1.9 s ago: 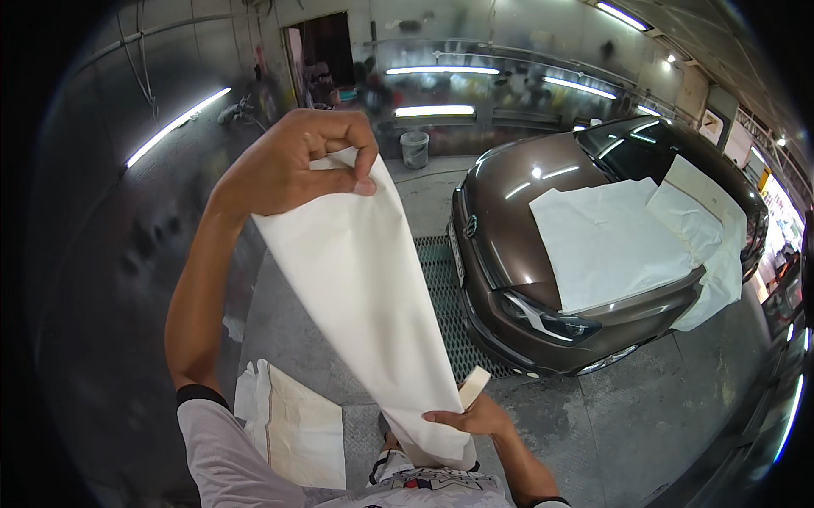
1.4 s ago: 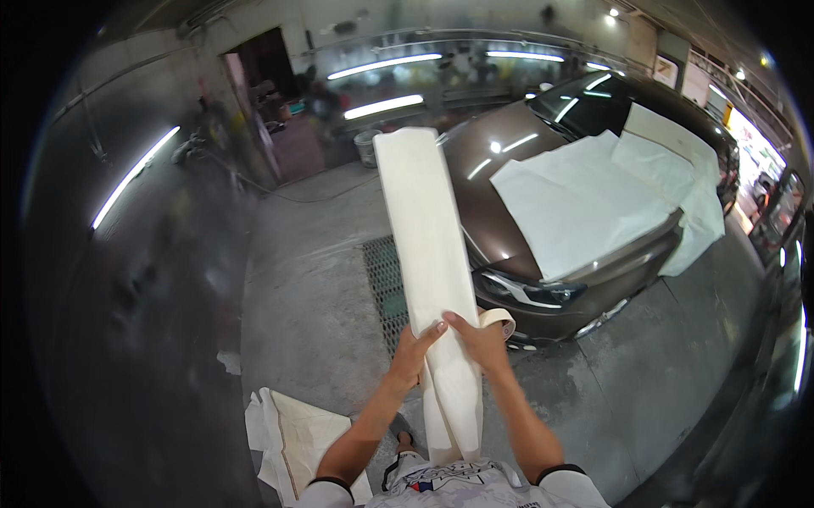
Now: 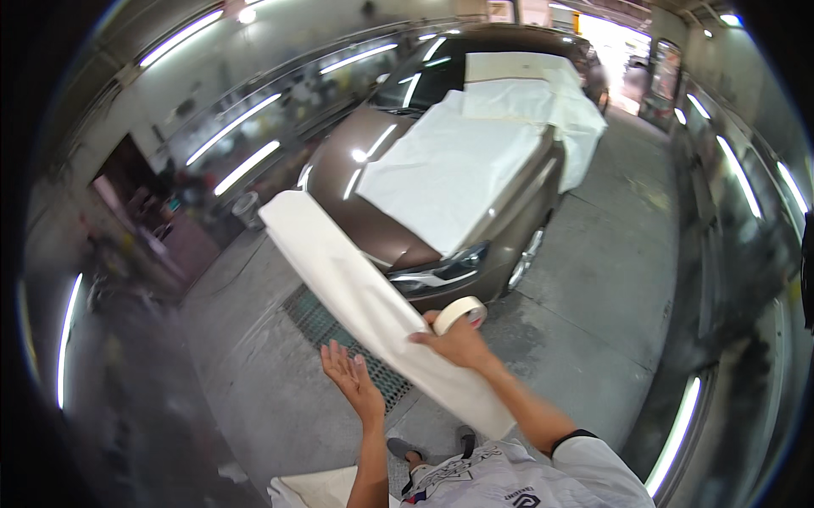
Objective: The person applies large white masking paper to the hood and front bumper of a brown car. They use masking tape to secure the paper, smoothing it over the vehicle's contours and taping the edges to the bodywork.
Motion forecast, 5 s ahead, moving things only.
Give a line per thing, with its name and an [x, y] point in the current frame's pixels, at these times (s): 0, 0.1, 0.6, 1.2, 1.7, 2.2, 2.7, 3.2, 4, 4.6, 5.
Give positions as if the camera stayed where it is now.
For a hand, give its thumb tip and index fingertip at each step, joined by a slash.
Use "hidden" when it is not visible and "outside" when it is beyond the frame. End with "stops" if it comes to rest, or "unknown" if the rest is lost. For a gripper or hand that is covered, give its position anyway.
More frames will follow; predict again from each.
long white masking paper sheet: [375, 317] [385, 335] [405, 395] [430, 433] [442, 445] [493, 428] [417, 445] outside [464, 438] [475, 367] [435, 314]
roll of masking tape: [459, 315] [468, 313] [448, 341] [453, 375] [481, 392] [527, 381] [431, 422] outside [437, 427] [514, 309] [474, 220]
short white masking paper piece: hidden hidden hidden hidden hidden [424, 472] outside outside [366, 479] stops
left hand: [357, 357]/[325, 346] [375, 349]/[342, 320] [412, 370]/[407, 368] [426, 412]/[425, 416] [428, 437]/[426, 437] [381, 462]/[376, 464] outside outside [403, 448]/[393, 432] [422, 426]/[418, 418] [374, 362]/[373, 358]
right hand: [411, 338]/[422, 330] [427, 347]/[434, 335] [423, 372]/[426, 366] [433, 422]/[438, 412] [470, 437]/[463, 420] [511, 399]/[515, 393] [419, 431]/[422, 419] outside [424, 442]/[415, 435] [479, 314]/[470, 306] [445, 219]/[443, 213]

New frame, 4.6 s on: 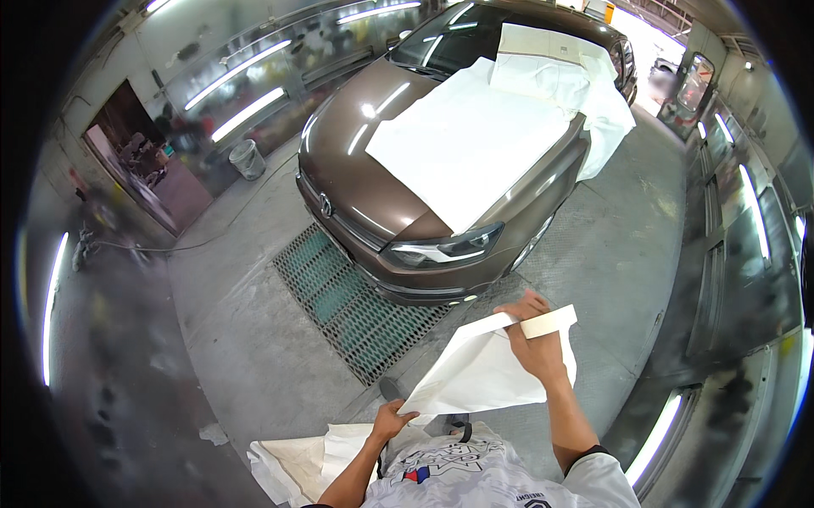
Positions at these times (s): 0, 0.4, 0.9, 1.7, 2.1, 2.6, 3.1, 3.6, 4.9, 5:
long white masking paper sheet: [486, 366] [447, 303] [361, 242] [302, 172] [334, 154] [340, 164] [335, 155] [328, 143] [326, 125] [326, 125]
roll of masking tape: [548, 323] [528, 221] [472, 160] [433, 198] [382, 269] [356, 241] [334, 217] [322, 153] [323, 120] [324, 121]
left hand: [417, 413]/[413, 404] [370, 339]/[369, 334] [280, 311]/[279, 307] [247, 148]/[245, 148] [315, 93]/[316, 91] [350, 134]/[345, 124] [354, 129]/[357, 110] [357, 121]/[359, 104] [315, 115]/[320, 114] [316, 118]/[322, 116]
right hand: [508, 321]/[501, 311] [489, 209]/[487, 201] [450, 137]/[458, 142] [420, 193]/[423, 197] [380, 254]/[379, 257] [364, 246]/[362, 253] [332, 210]/[349, 211] [312, 149]/[316, 156] [312, 126]/[315, 128] [313, 127]/[315, 129]

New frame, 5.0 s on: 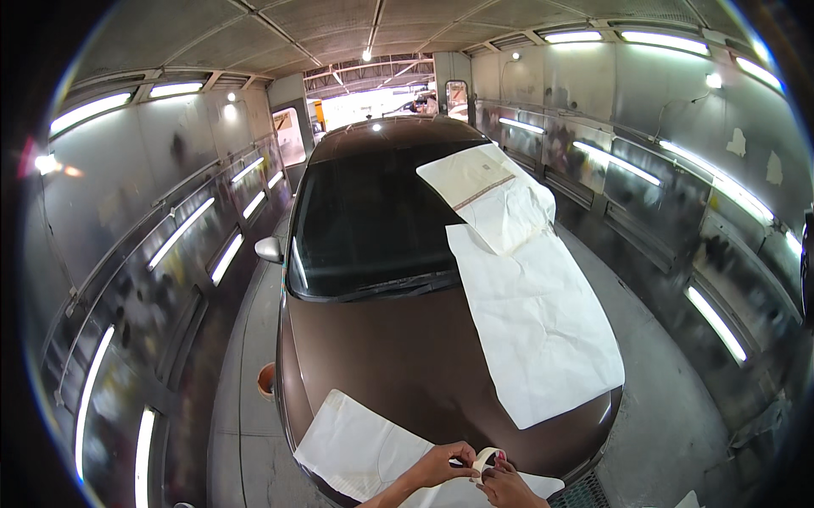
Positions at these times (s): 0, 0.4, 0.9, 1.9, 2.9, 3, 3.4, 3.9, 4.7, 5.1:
roll of masking tape: [487, 465] [483, 467] [479, 470] [509, 488] [551, 481] [549, 482] [551, 487] [536, 488] [578, 506] [571, 503]
left hand: [475, 474]/[470, 465] [474, 472]/[470, 463] [465, 466]/[464, 458] [333, 391]/[332, 391] [399, 442]/[378, 428] [450, 477]/[430, 459] [480, 504]/[478, 480] [454, 482]/[441, 453] outside/[501, 484] outside/[535, 496]
right hand: [480, 487]/[476, 484] [479, 489]/[476, 485] [471, 490]/[475, 488] [497, 485]/[505, 492] [537, 486]/[545, 491] [537, 488]/[546, 493] [528, 485]/[535, 487] [522, 482]/[529, 489] [566, 506]/outside [562, 498]/[565, 507]

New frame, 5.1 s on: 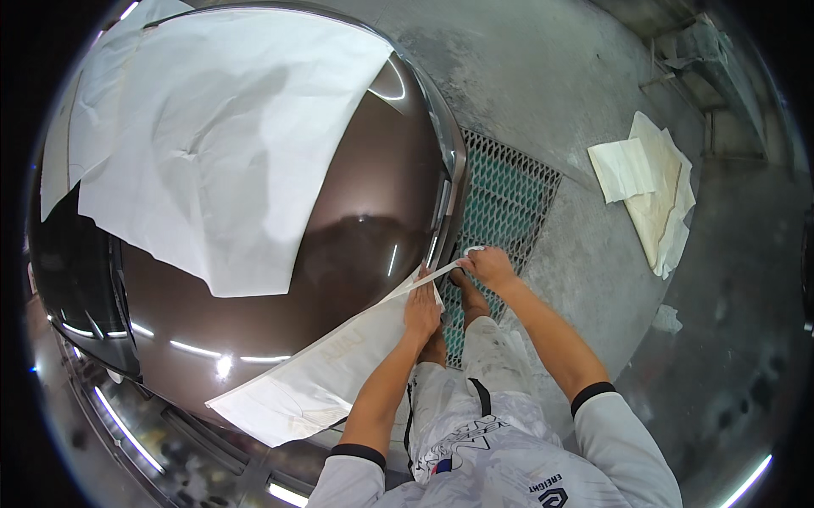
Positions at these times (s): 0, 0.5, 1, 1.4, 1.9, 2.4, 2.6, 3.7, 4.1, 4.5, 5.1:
long white masking paper sheet: [337, 375] [337, 375] [337, 375] [333, 364] [332, 353] [319, 360] [318, 383] [503, 456] [532, 376] [547, 318] [545, 214]
roll of masking tape: [477, 257] [460, 244] [461, 251] [470, 250] [475, 258] [498, 261] [578, 227] [676, 476] [729, 442] [709, 401] hidden
left hand: [440, 305]/[427, 273] [438, 302]/[432, 269] [427, 290]/[430, 265] [440, 283]/[434, 273] [444, 282]/[436, 285] [444, 316]/[428, 317] [413, 354]/[401, 344] [606, 500]/[614, 498] [619, 466]/[611, 467] [660, 434]/[668, 421] [551, 298]/[511, 267]
right hand: [457, 263]/[474, 263] [436, 251]/[455, 252] [438, 253]/[452, 256] [455, 265]/[460, 262] [451, 282]/[464, 269] [481, 267]/[502, 257] [562, 228]/[563, 225] [630, 501]/outside [700, 478]/[722, 489] [700, 422]/[703, 419] unknown

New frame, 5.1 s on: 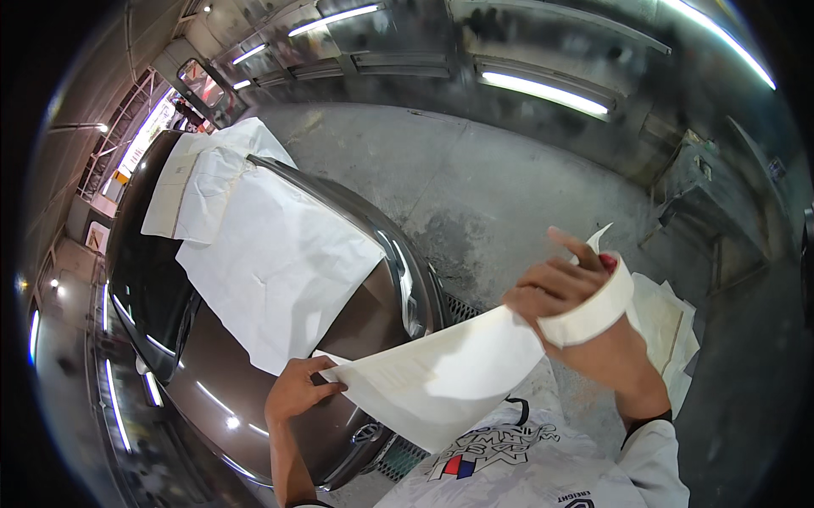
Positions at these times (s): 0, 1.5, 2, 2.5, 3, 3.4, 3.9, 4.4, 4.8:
long white masking paper sheet: [445, 375] [432, 256] [430, 277] [429, 275] [428, 275] [427, 277] [426, 278] [423, 281] [419, 287]
roll of masking tape: [590, 309] [542, 238] [531, 283] [520, 277] [521, 281] [520, 285] [519, 292] [515, 299] [510, 309]
left hand: [345, 385]/[339, 373] [339, 215]/[336, 212] [359, 226]/[350, 227] [361, 222]/[358, 223] [358, 223]/[354, 224] [359, 223]/[354, 224] [356, 226]/[348, 225] [361, 222]/[363, 221] [362, 223]/[367, 224]
right hand: [526, 310]/[524, 309] [531, 248]/[534, 249] [523, 293]/[524, 293] [514, 288]/[514, 287] [513, 291]/[515, 290] [512, 296]/[514, 293] [510, 302]/[512, 301] [506, 309]/[508, 307] [502, 320]/[504, 318]

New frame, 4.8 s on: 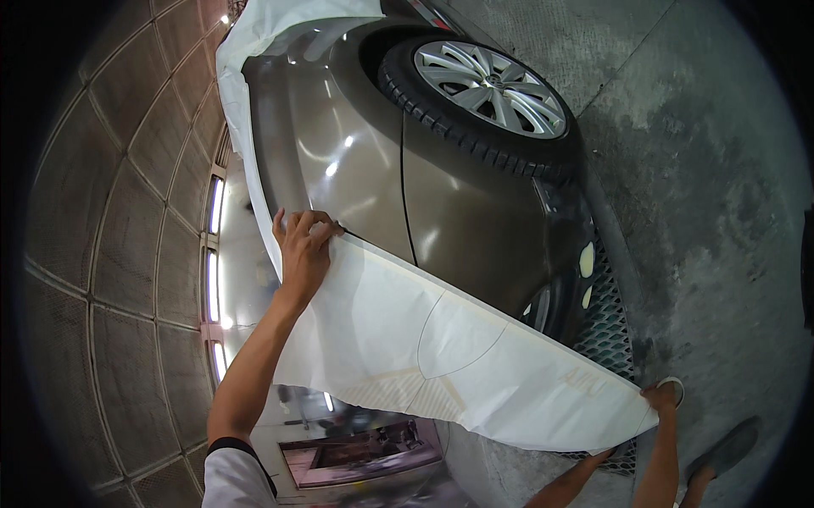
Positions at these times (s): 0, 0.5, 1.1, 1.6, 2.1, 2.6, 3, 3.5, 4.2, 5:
long white masking paper sheet: [452, 352] [447, 354] [439, 355] [433, 366] [428, 377] [425, 420] [402, 409] [380, 406] [373, 404] [365, 369]
roll of masking tape: [669, 391] [654, 395] [644, 396] [612, 430] [614, 466] [591, 486] [527, 463] [483, 474] [465, 470] [454, 433]
left hand: [324, 233]/[336, 231] [342, 255]/[358, 242] [384, 278]/[405, 265] [396, 280]/[417, 270] [408, 271]/[421, 264] [406, 263]/[417, 258] [402, 263]/[415, 260] [403, 261]/[418, 257] [407, 273]/[417, 265] [411, 348]/[432, 335]
right hand: [642, 393]/[648, 393] [627, 396]/[634, 396] [615, 400]/[621, 400] [581, 434]/[587, 433] [587, 464]/[601, 461] [562, 483]/[568, 480] [499, 459]/[505, 459] [452, 471]/[461, 473] [438, 462]/[450, 464] [431, 424]/[442, 427]

